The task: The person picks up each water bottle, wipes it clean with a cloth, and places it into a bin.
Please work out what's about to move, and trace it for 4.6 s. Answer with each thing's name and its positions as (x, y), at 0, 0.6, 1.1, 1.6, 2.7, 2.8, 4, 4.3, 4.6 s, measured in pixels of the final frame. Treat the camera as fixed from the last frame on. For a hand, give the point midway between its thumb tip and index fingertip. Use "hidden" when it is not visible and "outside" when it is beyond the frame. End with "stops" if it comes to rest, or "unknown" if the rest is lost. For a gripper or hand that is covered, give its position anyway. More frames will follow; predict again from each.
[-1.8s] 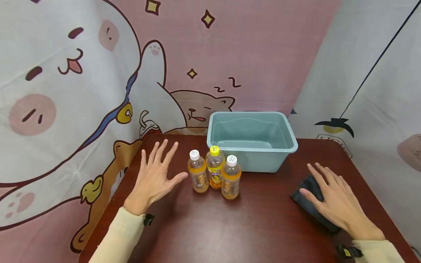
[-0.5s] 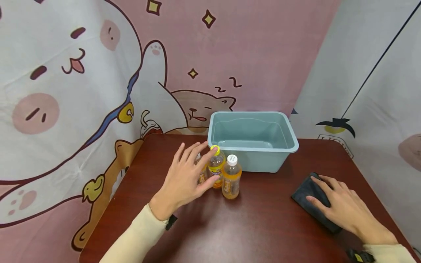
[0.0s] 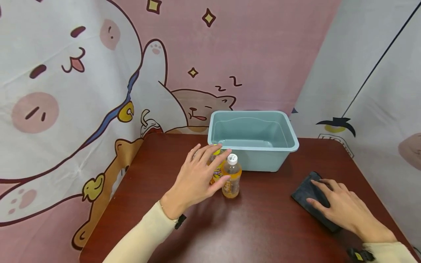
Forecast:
dark gray cloth: (312, 199) (312, 199) (311, 199) (312, 198) (309, 193) (308, 192) (265, 175) (256, 173) (253, 177)
right hand: (315, 192) (314, 195) (313, 194) (315, 195) (313, 191) (310, 190) (271, 172) (262, 171) (255, 175)

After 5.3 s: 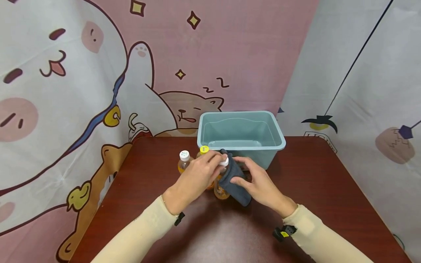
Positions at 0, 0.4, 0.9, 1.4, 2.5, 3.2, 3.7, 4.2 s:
dark gray cloth: (234, 180) (235, 184) (237, 197) (238, 200) (239, 192) (240, 178) (241, 180) (241, 191)
right hand: (236, 170) (237, 174) (238, 184) (236, 189) (238, 180) (240, 168) (240, 170) (239, 179)

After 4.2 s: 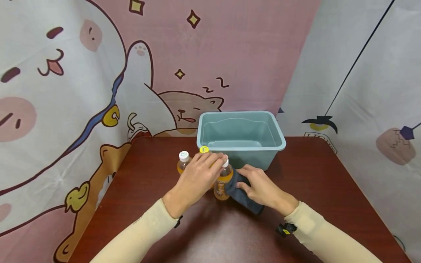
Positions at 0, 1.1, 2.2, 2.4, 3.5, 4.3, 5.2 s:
dark gray cloth: (241, 192) (241, 200) (241, 193) (241, 189) (239, 179) (239, 183) (241, 193)
right hand: (239, 180) (238, 188) (239, 179) (239, 177) (239, 168) (237, 169) (238, 182)

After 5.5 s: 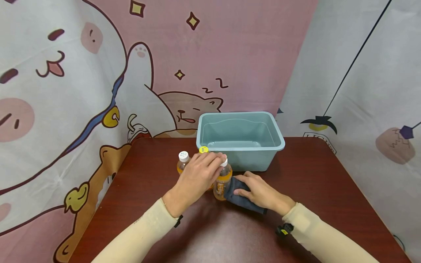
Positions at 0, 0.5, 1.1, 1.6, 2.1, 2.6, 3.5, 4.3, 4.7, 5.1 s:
dark gray cloth: (241, 196) (242, 198) (244, 198) (248, 196) (254, 192) (255, 187) (243, 176) (245, 183) (247, 187) (246, 197)
right hand: (238, 186) (238, 189) (240, 188) (243, 186) (251, 180) (254, 176) (239, 166) (240, 173) (241, 179) (239, 190)

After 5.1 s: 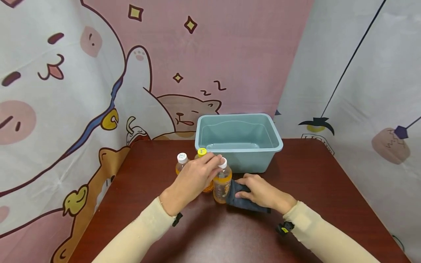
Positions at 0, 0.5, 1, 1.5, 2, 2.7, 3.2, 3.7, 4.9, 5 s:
dark gray cloth: (245, 198) (245, 200) (243, 200) (243, 193) (243, 184) (241, 181) (242, 185) (243, 196) stops
right hand: (238, 191) (239, 192) (238, 190) (237, 183) (238, 174) (236, 171) (237, 176) (237, 187) stops

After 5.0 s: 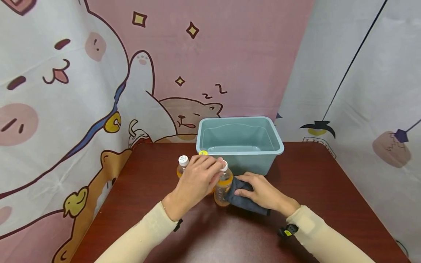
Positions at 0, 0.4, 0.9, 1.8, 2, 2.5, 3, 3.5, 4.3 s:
dark gray cloth: (244, 196) (245, 191) (243, 183) (242, 185) (243, 186) (245, 191) (244, 200) (244, 202) (243, 198)
right hand: (238, 187) (238, 182) (237, 173) (237, 175) (237, 176) (237, 182) (237, 193) (238, 196) (237, 189)

